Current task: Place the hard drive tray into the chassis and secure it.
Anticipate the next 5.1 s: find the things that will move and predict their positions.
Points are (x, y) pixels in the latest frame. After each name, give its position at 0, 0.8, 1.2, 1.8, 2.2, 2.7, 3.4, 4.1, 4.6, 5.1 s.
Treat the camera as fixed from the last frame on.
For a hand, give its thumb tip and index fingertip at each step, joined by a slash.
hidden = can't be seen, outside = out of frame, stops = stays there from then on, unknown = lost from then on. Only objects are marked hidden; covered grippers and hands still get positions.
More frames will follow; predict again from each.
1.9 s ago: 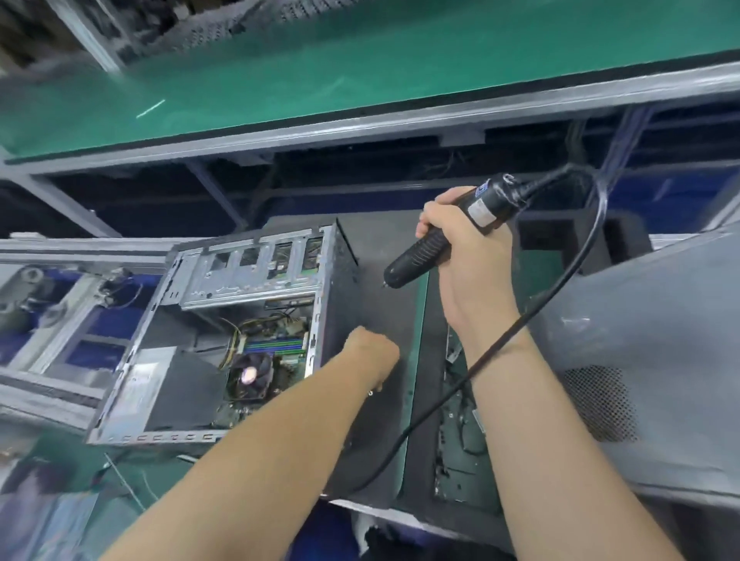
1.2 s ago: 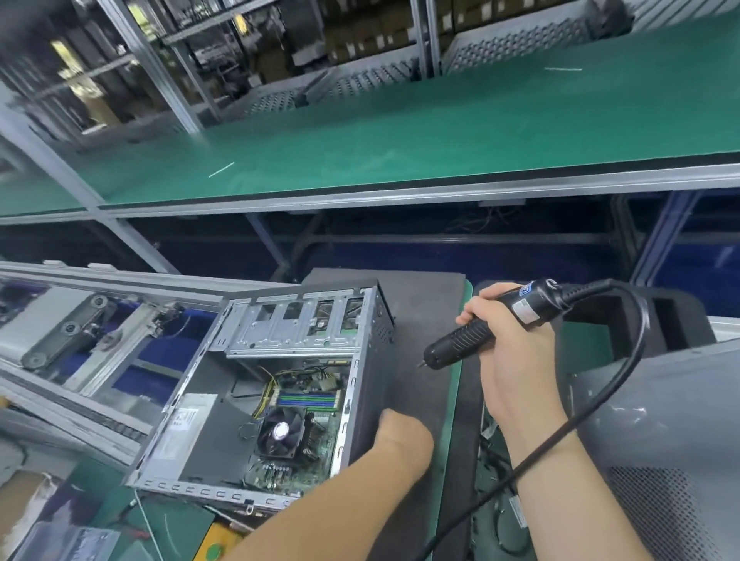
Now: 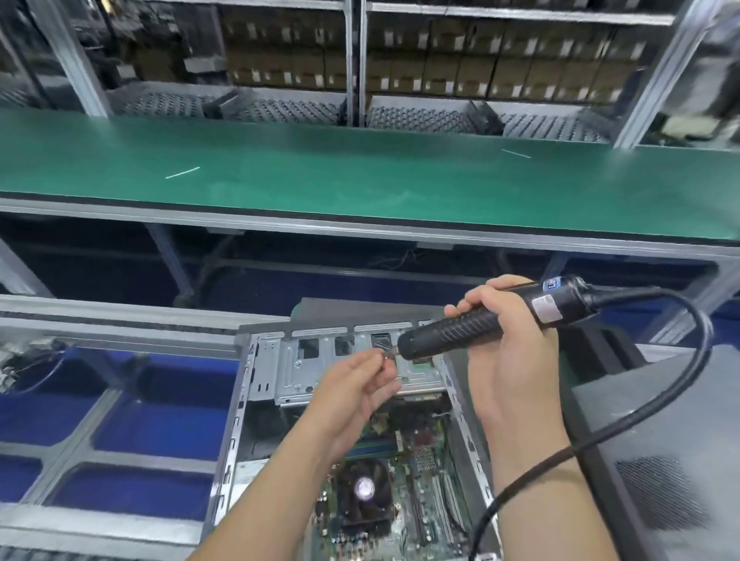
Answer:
black corded electric screwdriver: (497, 319) (493, 298) (507, 300) (514, 309) (476, 315) (470, 315) (461, 310) (454, 311) (457, 309) (478, 297)
small silver screw: (386, 353) (386, 338) (405, 345) (443, 355) (433, 367) (434, 366) (432, 364) hidden hidden hidden
left hand: (382, 359)/(389, 360) (387, 341)/(392, 342) (405, 346)/(411, 348) (414, 384)/(411, 408) (414, 374)/(426, 382) (415, 377)/(427, 382) (417, 378)/(427, 382) (415, 378)/(424, 383) (417, 379)/(425, 383) (411, 371)/(444, 407)
right hand: (473, 293)/(490, 286) (471, 279)/(485, 269) (484, 281)/(499, 273) (490, 295)/(500, 289) (453, 303)/(460, 298) (445, 306)/(451, 300) (435, 305)/(438, 297) (429, 313)/(424, 301) (432, 311)/(433, 307) (450, 302)/(450, 286)

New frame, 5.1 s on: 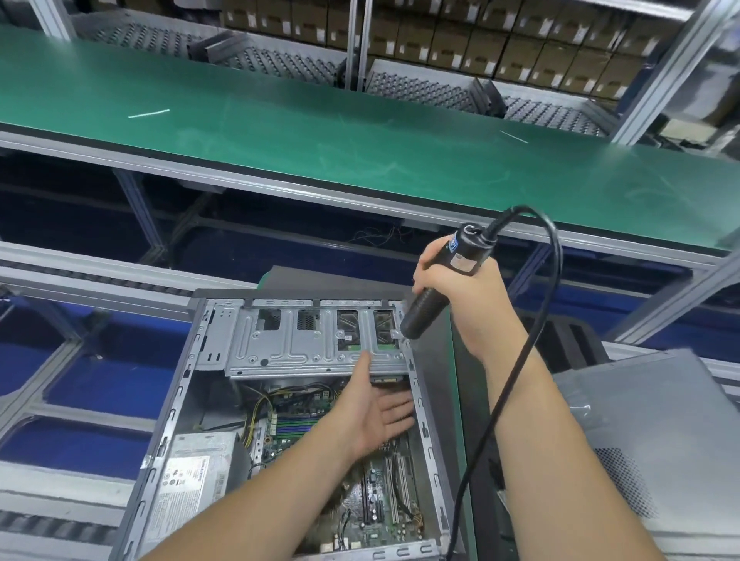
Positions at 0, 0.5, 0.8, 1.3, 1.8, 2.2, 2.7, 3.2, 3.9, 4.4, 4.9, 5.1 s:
black corded electric screwdriver: (447, 281) (569, 330) (588, 362) (597, 352) (575, 318) (503, 345) (499, 337) (507, 318) (495, 312) (462, 296) (420, 297) (399, 301)
small silver screw: hidden hidden hidden hidden (427, 346) (384, 367) (378, 353) (376, 341) (369, 341) (354, 326) (342, 350) (334, 353)
left hand: (374, 352)/(404, 390) (454, 429)/(448, 411) (419, 442)/(415, 427) (452, 421)/(443, 416) (425, 359)/(425, 356) (380, 372)/(379, 370) (376, 359)/(372, 353) (367, 348)/(371, 350) (366, 349)/(364, 349) (352, 327)/(358, 329) (298, 359)/(321, 384) (314, 353)/(328, 360)
right hand: (417, 283)/(419, 267) (543, 313)/(559, 308) (570, 348)/(580, 341) (583, 339)/(587, 331) (551, 300)/(567, 292) (472, 320)/(491, 312) (474, 309)/(490, 301) (483, 289)/(504, 280) (473, 285)/(494, 278) (440, 273)/(458, 259) (392, 284)/(403, 271) (372, 293)/(382, 280)

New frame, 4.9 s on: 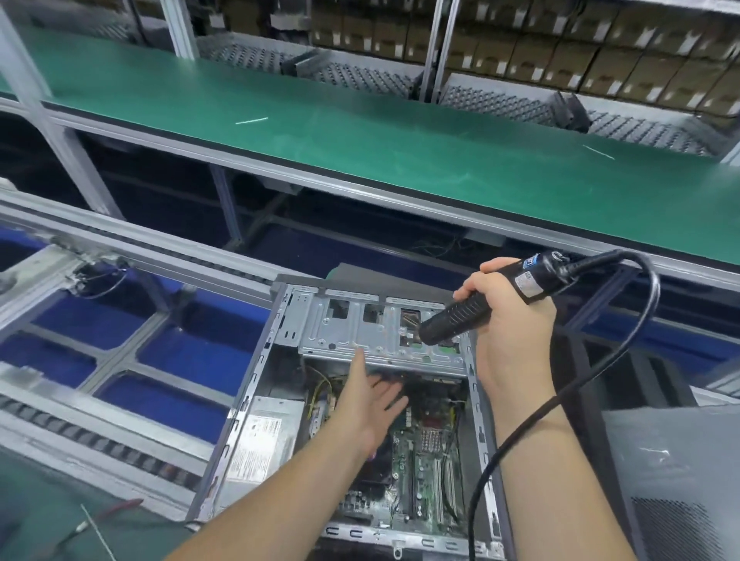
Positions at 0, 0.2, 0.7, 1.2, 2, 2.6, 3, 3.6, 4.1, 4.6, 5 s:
black corded electric screwdriver: (496, 298) (473, 301) (457, 303) (447, 299) (422, 289) (424, 289) (489, 288) (586, 356) (587, 349) (464, 381) (443, 407)
small silver screw: (414, 339) (404, 342) (396, 347) (393, 348) (391, 347) hidden hidden hidden hidden hidden hidden
left hand: (363, 348)/(379, 376) (378, 345)/(388, 355) (381, 350)/(384, 362) (381, 350)/(382, 360) (382, 351)/(385, 364) (384, 351)/(394, 361) (380, 347)/(385, 368) (399, 378)/(414, 394) (521, 343)/(544, 378) (440, 368)/(447, 374) (414, 379)/(415, 385)
right hand: (469, 283)/(483, 271) (446, 291)/(458, 279) (434, 295)/(441, 285) (425, 291)/(429, 281) (399, 287)/(401, 282) (401, 291)/(401, 277) (461, 276)/(472, 263) (566, 326)/(579, 319) (580, 337)/(581, 320) (509, 399)/(496, 357) (472, 427)/(459, 423)

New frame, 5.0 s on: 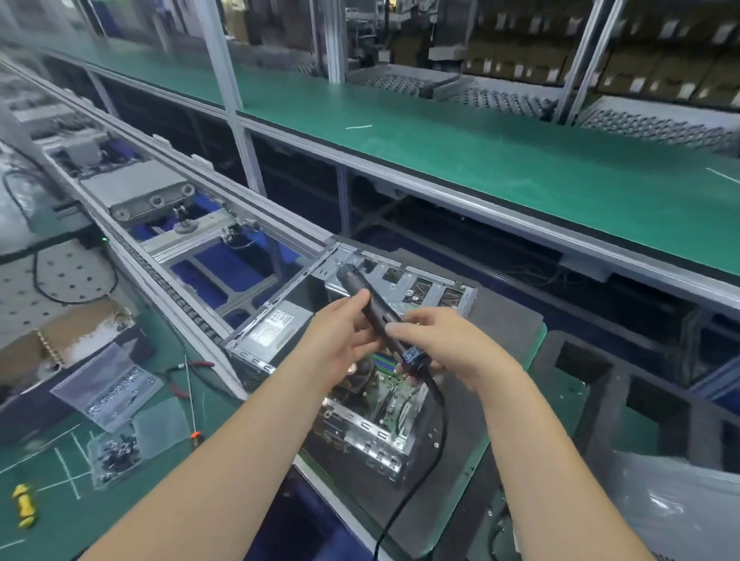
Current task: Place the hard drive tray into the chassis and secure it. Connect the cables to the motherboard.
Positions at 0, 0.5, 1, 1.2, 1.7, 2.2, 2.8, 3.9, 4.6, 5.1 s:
black corded electric screwdriver: (383, 318) (194, 372) (44, 466) (48, 477) (46, 486) hidden hidden hidden hidden hidden
black SATA cable with white label: hidden hidden hidden hidden hidden hidden (545, 536) (514, 482) (575, 482) (535, 411)
left hand: (370, 295)/(377, 307) (179, 346)/(191, 351) (38, 450)/(42, 449) (40, 461)/(47, 464) (41, 471)/(40, 464) (279, 310)/(285, 314) (542, 450)/(549, 460) (509, 533)/(514, 513) (568, 464)/(573, 467) (522, 369)/(524, 363)
right hand: (384, 322)/(388, 330) (184, 387)/(205, 376) (40, 492)/(65, 478) (42, 500)/(64, 492) (49, 490)/(80, 470) (276, 333)/(271, 342) (577, 475)/(564, 483) outside (576, 486)/(591, 485) (565, 404)/(556, 396)

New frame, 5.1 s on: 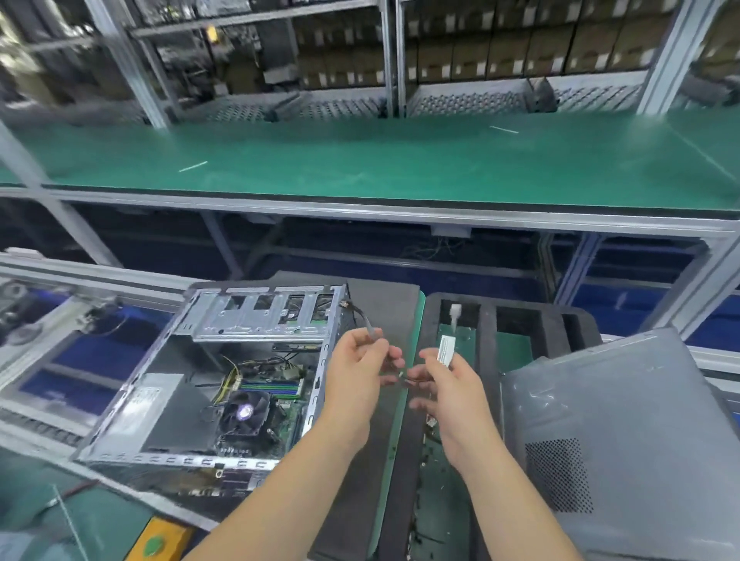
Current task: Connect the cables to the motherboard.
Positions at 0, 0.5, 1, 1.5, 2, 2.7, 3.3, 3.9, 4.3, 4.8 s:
black SATA cable with white label: (401, 377) (308, 393) (229, 388) (203, 392) (201, 386) (237, 336) (228, 333) stops
yellow and black power cable bundle: (230, 376) (230, 376) (230, 376) (230, 376) (230, 376) (230, 376) (235, 372) (240, 367) (251, 372) (266, 373)
left hand: (381, 345)/(381, 339) (290, 367)/(285, 346) (218, 367)/(218, 366) (179, 347)/(187, 340) (161, 324)/(168, 322) (204, 304)/(203, 312) (184, 353)/(194, 351) (186, 355)/(194, 365) (218, 369)/(231, 360) (236, 368)/(248, 367)
right hand: (425, 359)/(418, 356) (338, 346)/(329, 334) (265, 371)/(242, 355) (250, 359)/(242, 356) (261, 343)/(261, 345) (281, 305)/(271, 310) (257, 382)/(260, 377) (267, 369)/(271, 372) (260, 382)/(262, 378) (267, 380)/(271, 367)

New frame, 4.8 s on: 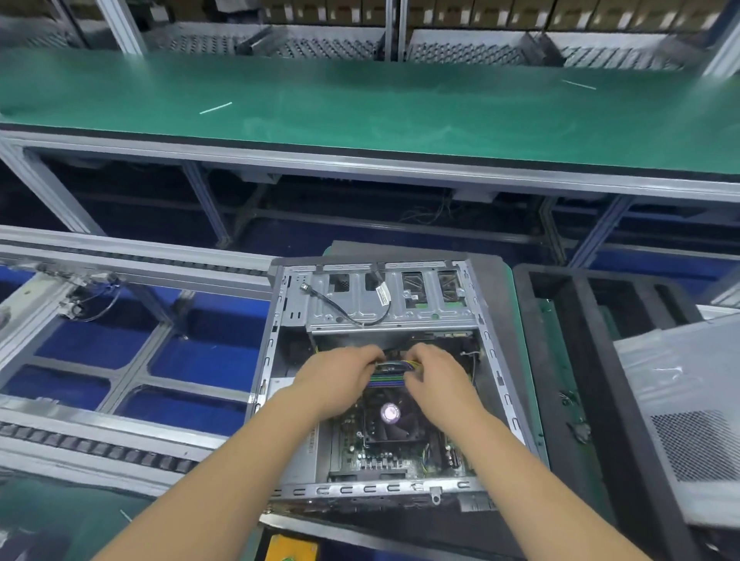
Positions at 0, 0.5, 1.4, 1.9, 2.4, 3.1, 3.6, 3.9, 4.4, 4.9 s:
yellow and black power cable bundle: (393, 364) (393, 358) (409, 347) (406, 346) hidden hidden hidden hidden hidden hidden
left hand: (372, 362)/(381, 359) (393, 363)/(389, 354) (392, 353)/(388, 359) (398, 350)/(393, 355) (399, 352)/(404, 341) (389, 348)/(402, 342) (398, 344)/(402, 339) (399, 350)/(402, 343) (391, 351)/(397, 348) (384, 351)/(384, 348)
right hand: (409, 373)/(405, 358) (403, 366)/(400, 354) (453, 378)/(447, 364) (447, 384)/(440, 369) (444, 382)/(438, 371) (442, 378)/(437, 370) (439, 376)/(438, 369) (436, 378)/(434, 372) stops

